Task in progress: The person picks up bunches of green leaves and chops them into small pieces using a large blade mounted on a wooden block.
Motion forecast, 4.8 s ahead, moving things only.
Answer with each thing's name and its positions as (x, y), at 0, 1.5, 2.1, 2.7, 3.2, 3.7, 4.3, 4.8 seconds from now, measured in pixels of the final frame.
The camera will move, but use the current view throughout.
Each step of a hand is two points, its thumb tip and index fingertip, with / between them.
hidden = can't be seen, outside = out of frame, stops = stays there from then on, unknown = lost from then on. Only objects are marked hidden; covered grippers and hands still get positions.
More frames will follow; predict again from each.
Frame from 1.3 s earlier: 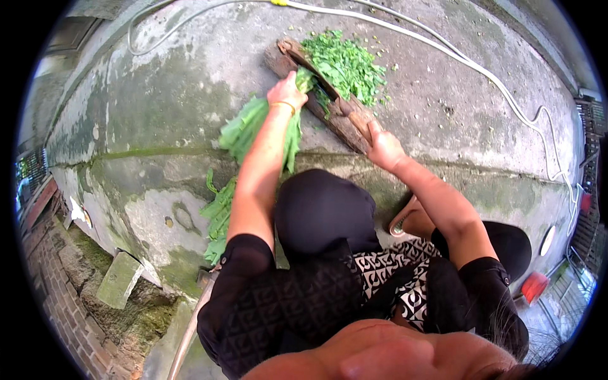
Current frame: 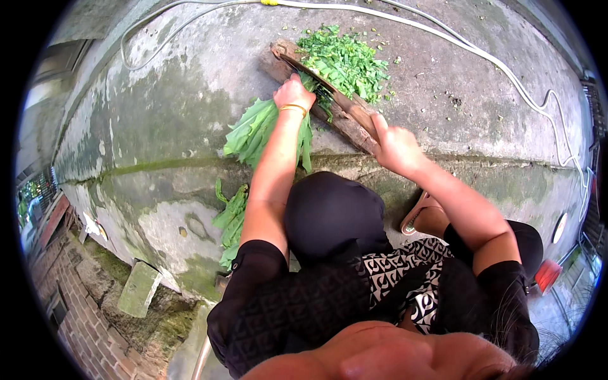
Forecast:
large chopping blade with wooden handle: (330, 88) (335, 80) (327, 94) (318, 81) (308, 61) (331, 79) (327, 90) (311, 62)
bunch of long green leaves: (269, 128) (307, 134) (288, 126) (274, 127) (278, 127) (292, 126) (285, 115) (278, 123)
left hand: (310, 94)/(298, 83) (324, 93)/(302, 81) (320, 102)/(292, 77) (312, 91)/(295, 79) (318, 93)/(301, 81) (325, 96)/(304, 84) (322, 106)/(294, 81) (313, 93)/(295, 79)
right hand: (380, 141)/(371, 113) (394, 121)/(374, 93) (376, 152)/(373, 132) (365, 119)/(359, 98) (361, 84)/(339, 60) (392, 119)/(386, 105) (378, 150)/(376, 131) (359, 84)/(347, 64)

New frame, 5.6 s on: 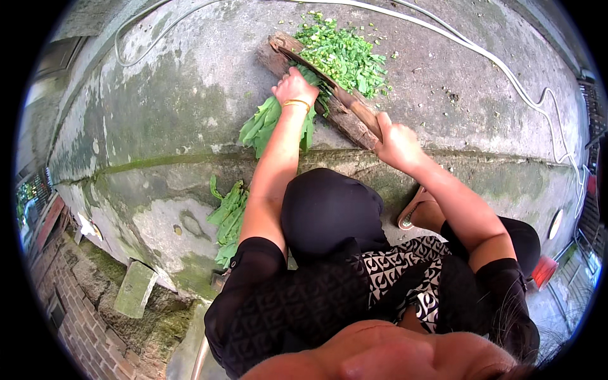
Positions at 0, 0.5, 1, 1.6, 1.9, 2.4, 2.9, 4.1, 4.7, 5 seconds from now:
large chopping blade with wooden handle: (330, 84) (314, 65) (328, 85) (331, 86) (317, 55) (329, 70) (328, 89) (311, 53) (317, 60) (329, 90)
bunch of long green leaves: (277, 117) (280, 114) (298, 112) (282, 108) (283, 110) (291, 108) (287, 113) (288, 108) stops
right hand: (382, 140)/(382, 122) (370, 107)/(368, 93) (379, 144)/(378, 123) (380, 149)/(379, 131) (379, 85)/(353, 55) (388, 109)/(385, 92) (379, 144)/(378, 125) (365, 76)/(337, 48) (370, 87)/(364, 73) (379, 146)/(378, 128)

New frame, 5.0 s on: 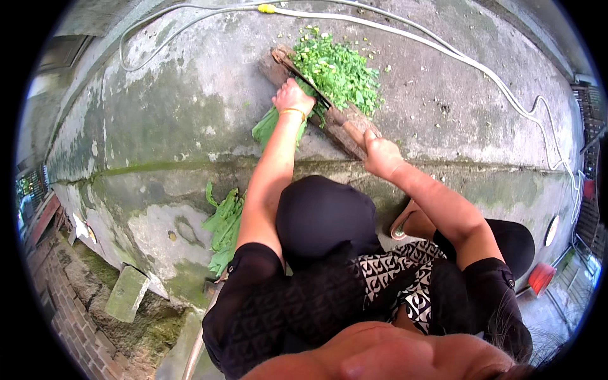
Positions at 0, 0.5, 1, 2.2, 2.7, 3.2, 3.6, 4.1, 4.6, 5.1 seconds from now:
large chopping blade with wooden handle: (325, 101) (317, 91) (325, 102) (329, 101) (321, 90) (328, 100) (315, 74) (316, 66) (330, 86) (318, 94)
bunch of long green leaves: (284, 117) (282, 114) (301, 117) (302, 115) (292, 114) (305, 109) (295, 108) (299, 110) (313, 122) (304, 116)
left hand: (308, 98)/(292, 84) (320, 96)/(292, 76) (312, 105)/(291, 83) (311, 95)/(291, 85) (322, 97)/(292, 78) (315, 98)/(293, 78) (308, 96)/(292, 85) (312, 95)/(296, 85) (320, 101)/(300, 90) (322, 108)/(293, 89)
right hand: (371, 155)/(372, 138) (370, 147)/(366, 128) (369, 150)/(367, 137) (370, 148)/(372, 137) (374, 144)/(373, 126) (375, 144)/(373, 129) (365, 105)/(328, 74) (372, 93)/(371, 85) (386, 128)/(382, 114) (371, 152)/(371, 133)

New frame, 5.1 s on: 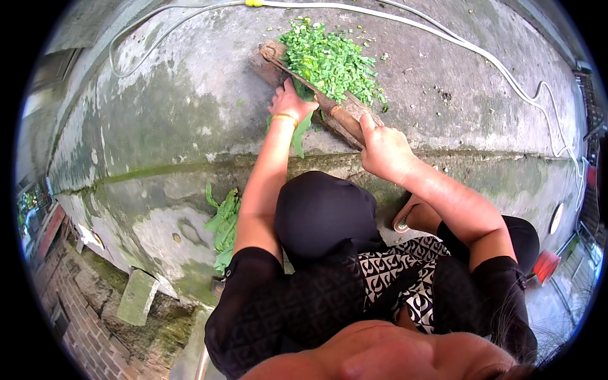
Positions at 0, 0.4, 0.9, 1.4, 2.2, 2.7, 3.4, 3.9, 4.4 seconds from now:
large chopping blade with wooden handle: (312, 88) (321, 87) (324, 80) (325, 93) (315, 71) (315, 89) (320, 85) (307, 70) (308, 71)
bunch of long green leaves: (300, 110) (304, 100) (310, 100) (299, 93) (307, 104) (302, 97) (302, 86) stops
left hand: (319, 101)/(287, 82) (314, 96)/(293, 78) (316, 99)/(298, 83) (308, 87)/(289, 76) (318, 91)/(292, 80) (314, 100)/(282, 75) (309, 87)/(291, 75) stops
right hand: (371, 147)/(370, 128) (378, 137)/(377, 121) (386, 120)/(385, 112) (377, 148)/(377, 136) (385, 112)/(380, 100) (372, 146)/(372, 131) (381, 140)/(377, 118) (370, 111)/(365, 92) (370, 108)/(363, 88)

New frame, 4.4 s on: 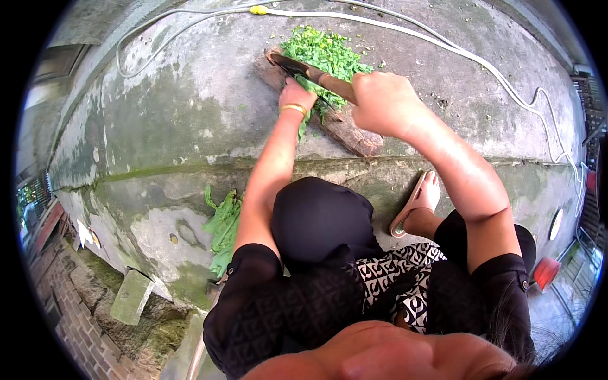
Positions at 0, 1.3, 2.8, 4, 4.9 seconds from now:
large chopping blade with wooden handle: (310, 72) (326, 86) (308, 71) (313, 75) (329, 99)
right hand: (367, 108)/(361, 90) (379, 128)/(378, 115) (367, 110)/(367, 97) (376, 118)/(373, 103) (380, 147)/(381, 134)

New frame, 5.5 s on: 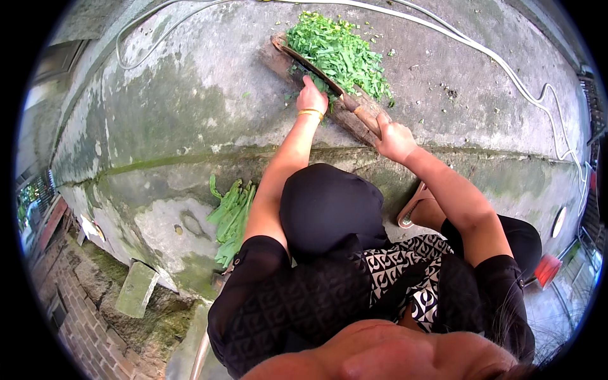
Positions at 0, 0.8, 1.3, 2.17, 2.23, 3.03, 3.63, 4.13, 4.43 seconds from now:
large chopping blade with wooden handle: (334, 88) (332, 84) (335, 87) (345, 84) (343, 85) (346, 80) (350, 79) (350, 78) (355, 77)
bunch of long green leaves: (317, 85) (316, 83) (304, 46) hidden hidden hidden hidden hidden hidden
bunch of green leaves with a yellowed leaf: (232, 218) (232, 218) (232, 218) (232, 218) (232, 218) (241, 236) (242, 230) (258, 230) (258, 230)
small narrow green leaf: hidden hidden hidden (313, 277) (313, 277) (313, 277) (313, 277) (301, 282) (298, 280)
left hand: (322, 95)/(309, 84) (315, 88)/(307, 84) (307, 54)/(293, 42) (285, 217)/(268, 204) (278, 221)/(260, 210) (266, 254)/(258, 248) (263, 235)/(243, 233) (324, 276)/(320, 275) (305, 282)/(299, 282)
right hand: (382, 142)/(383, 129) (384, 128)/(381, 115) (382, 137)/(383, 124) (378, 137)/(381, 125) (378, 137)/(380, 124) (378, 132)/(380, 121) (381, 130)/(381, 121) (377, 131)/(381, 121) (385, 130)/(387, 123)

